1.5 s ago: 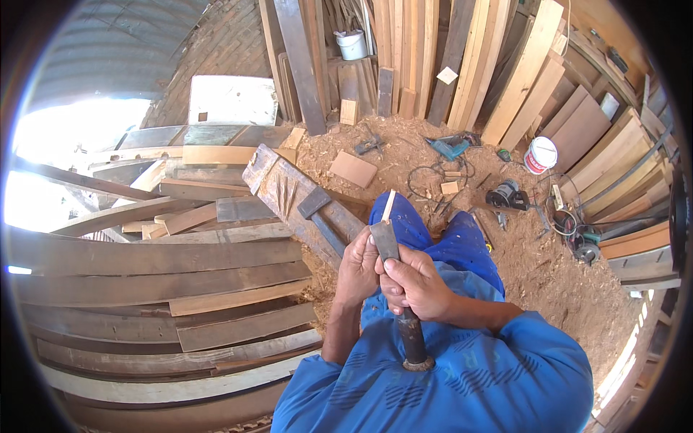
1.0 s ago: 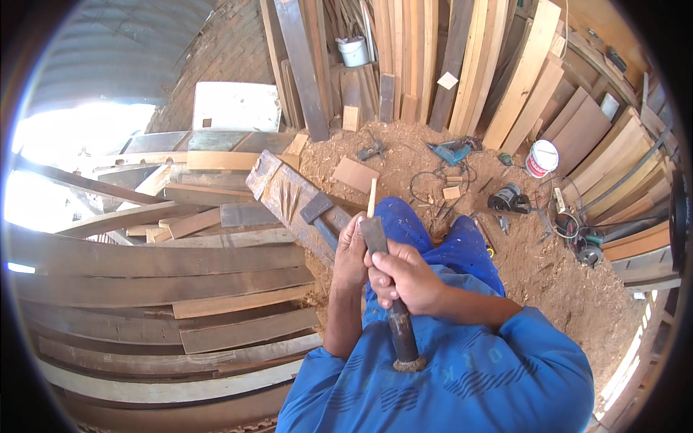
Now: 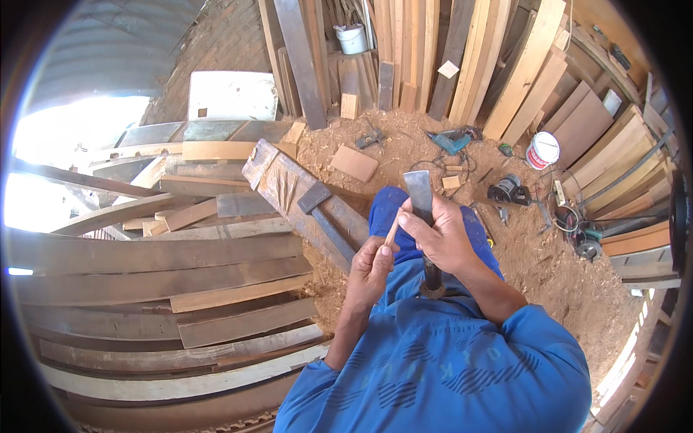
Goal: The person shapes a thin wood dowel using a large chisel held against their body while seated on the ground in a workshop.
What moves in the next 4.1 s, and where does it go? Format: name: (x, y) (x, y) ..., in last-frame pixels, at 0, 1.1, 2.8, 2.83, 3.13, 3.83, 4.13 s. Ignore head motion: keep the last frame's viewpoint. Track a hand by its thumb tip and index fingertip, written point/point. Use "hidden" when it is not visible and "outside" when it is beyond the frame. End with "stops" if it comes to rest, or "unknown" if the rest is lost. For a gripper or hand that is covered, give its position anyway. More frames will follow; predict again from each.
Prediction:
large chisel with dark handle: (426, 233) (401, 287) (434, 256) (433, 253) (413, 263) (407, 282) (448, 270)
thin wood dowel: (392, 231) (385, 209) (384, 235) (381, 228) (379, 201) (395, 208) (403, 261)
left hand: (385, 246)/(397, 251) (373, 226)/(388, 239) (385, 249)/(395, 251) (382, 243)/(392, 243) (376, 218)/(386, 217) (388, 240)/(394, 233) (399, 272)/(399, 274)
right hand: (409, 216)/(409, 214) (393, 252)/(384, 262) (437, 214)/(429, 220) (436, 209)/(428, 215) (409, 221)/(400, 226) (400, 246)/(390, 254) (449, 239)/(437, 246)

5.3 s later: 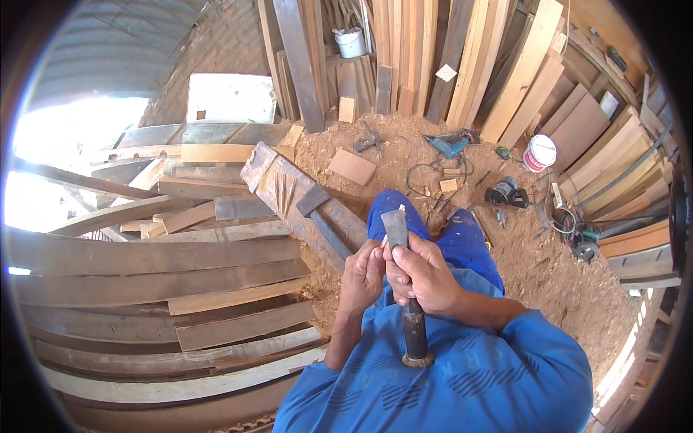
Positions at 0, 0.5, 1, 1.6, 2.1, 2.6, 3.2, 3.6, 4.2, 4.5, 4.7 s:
large chisel with dark handle: (407, 287) (402, 290) (406, 289) (411, 274) (406, 287) (402, 278) (430, 272) (439, 234) (406, 275) (407, 285) (414, 285)
thin wood dowel: (386, 239) (380, 206) (383, 207) (374, 207) (387, 210) (373, 200) (386, 245) (400, 231) (390, 194) (391, 209) (394, 231)
left hand: (379, 244)/(387, 253) (369, 219)/(381, 234) (373, 227)/(385, 239) (365, 229)/(380, 244) (377, 243)/(387, 249) (359, 218)/(379, 231) (373, 258)/(385, 275) (389, 245)/(397, 248) (377, 224)/(393, 224) (376, 236)/(388, 244) (386, 250)/(396, 260)
right hand: (399, 247)/(389, 258) (387, 252)/(383, 263) (394, 254)/(388, 266) (402, 230)/(396, 240) (396, 249)/(388, 261) (390, 235)/(384, 243) (427, 234)/(420, 242) (420, 207)/(417, 209) (400, 228)/(388, 234) (397, 244)/(388, 255) (415, 241)/(405, 252)

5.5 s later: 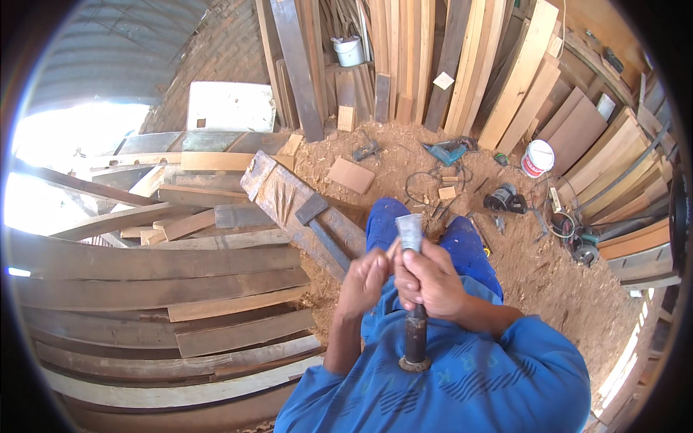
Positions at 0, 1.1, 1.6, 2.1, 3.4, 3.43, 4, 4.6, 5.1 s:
large chisel with dark handle: (415, 290) (417, 243) (394, 294) (384, 287) (428, 282) (434, 281) (389, 293) (405, 270) (395, 299)
thin wood dowel: (392, 248) (355, 208) (371, 219) (362, 203) hidden hidden (366, 217) (361, 221) (368, 223)
left hand: (382, 257)/(388, 271) (348, 216)/(366, 220) (370, 240)/(385, 251) (356, 221)/(371, 229) (405, 284)/(413, 289) (414, 296)/(420, 302) (359, 228)/(372, 239) (356, 230)/(373, 238) (364, 240)/(381, 247)
right hand: (407, 252)/(400, 262) (417, 206)/(403, 206) (390, 260)/(382, 268) (374, 249)/(368, 257) (423, 255)/(414, 263) (440, 252)/(429, 260) (374, 263)/(369, 270) (395, 234)/(389, 239) (383, 267)/(377, 275)

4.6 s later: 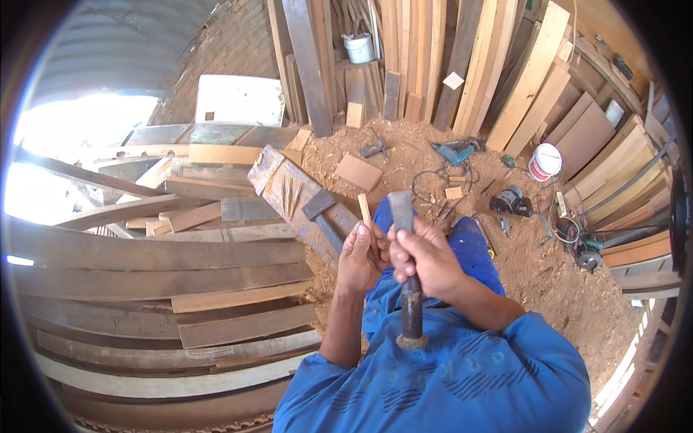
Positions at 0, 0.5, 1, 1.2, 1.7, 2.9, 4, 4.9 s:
large chisel with dark handle: (409, 270) (398, 298) (398, 278) (388, 296) (420, 263) (426, 236) (397, 297) (399, 294)
thin wood dowel: (367, 220) (374, 222) (362, 207) (366, 217) (356, 229) (396, 246) (375, 217) (384, 218)
left hand: (362, 229)/(379, 237) (370, 239)/(386, 246) (361, 221)/(373, 222) (361, 231)/(376, 233) (356, 240)/(375, 247) (384, 247)/(403, 255) (363, 229)/(380, 244) (374, 235)/(387, 237)
right hand: (401, 233)/(394, 238) (387, 266)/(382, 274) (385, 242)/(380, 248) (373, 263)/(370, 271) (415, 226)/(408, 230) (405, 223)/(406, 229) (385, 264)/(378, 274) (388, 258)/(381, 269)

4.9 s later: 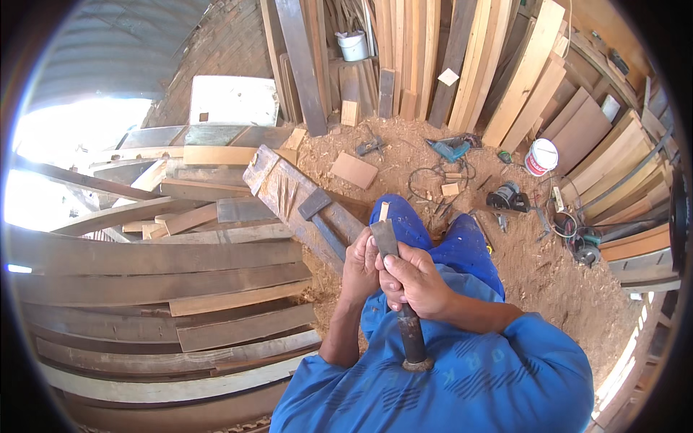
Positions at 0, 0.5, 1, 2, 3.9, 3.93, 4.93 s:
large chisel with dark handle: (400, 293) (441, 280) (430, 239) (402, 293) (407, 271) stops
thin wood dowel: (383, 215) (418, 271) (401, 242) (380, 215) (383, 211) (381, 209) (367, 210)
left hand: (373, 234)/(386, 235) (406, 278)/(409, 290) (395, 253)/(405, 250) (372, 230)/(390, 234) (374, 223)/(391, 235) (373, 220)/(390, 231) (362, 218)/(380, 230)
right hand: (388, 257)/(381, 268) (446, 250)/(434, 257) (410, 222)/(409, 222) (390, 258)/(382, 267) (403, 224)/(392, 226) (395, 232)/(385, 236) (401, 229)/(390, 234)

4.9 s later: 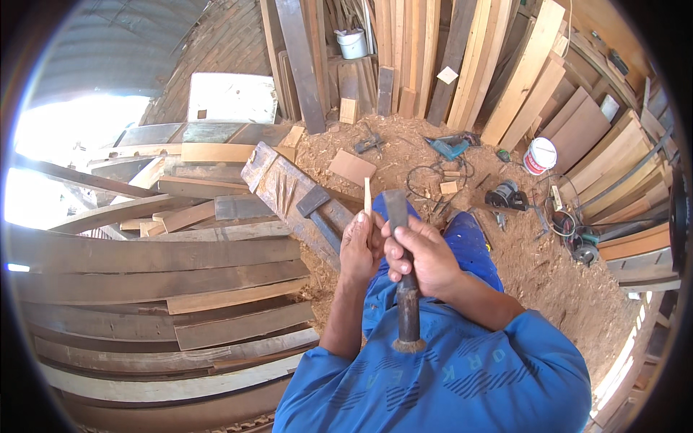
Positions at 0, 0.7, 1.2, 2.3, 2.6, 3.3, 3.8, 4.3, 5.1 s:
large chisel with dark handle: (405, 271) (400, 289) (430, 234) (418, 279) (407, 272) (442, 275) (396, 286) (424, 282) (424, 234)
thin wood dowel: (367, 206) (379, 210) (400, 242) (381, 233) (372, 200) (418, 262) (374, 199) (395, 228) (397, 227)
left hand: (362, 214)/(380, 226) (368, 230)/(390, 231) (400, 254)/(403, 261) (373, 247)/(386, 262) (364, 211)/(381, 224) (404, 265)/(411, 280) (360, 212)/(375, 216) (387, 264)/(391, 280) (390, 236)/(402, 249)
right hand: (401, 225)/(390, 229) (389, 258)/(381, 268) (409, 218)/(410, 218) (414, 242)/(405, 249) (399, 230)/(390, 236) (440, 242)/(430, 251) (384, 244)/(378, 254) (417, 249)/(410, 259) (404, 216)/(406, 218)

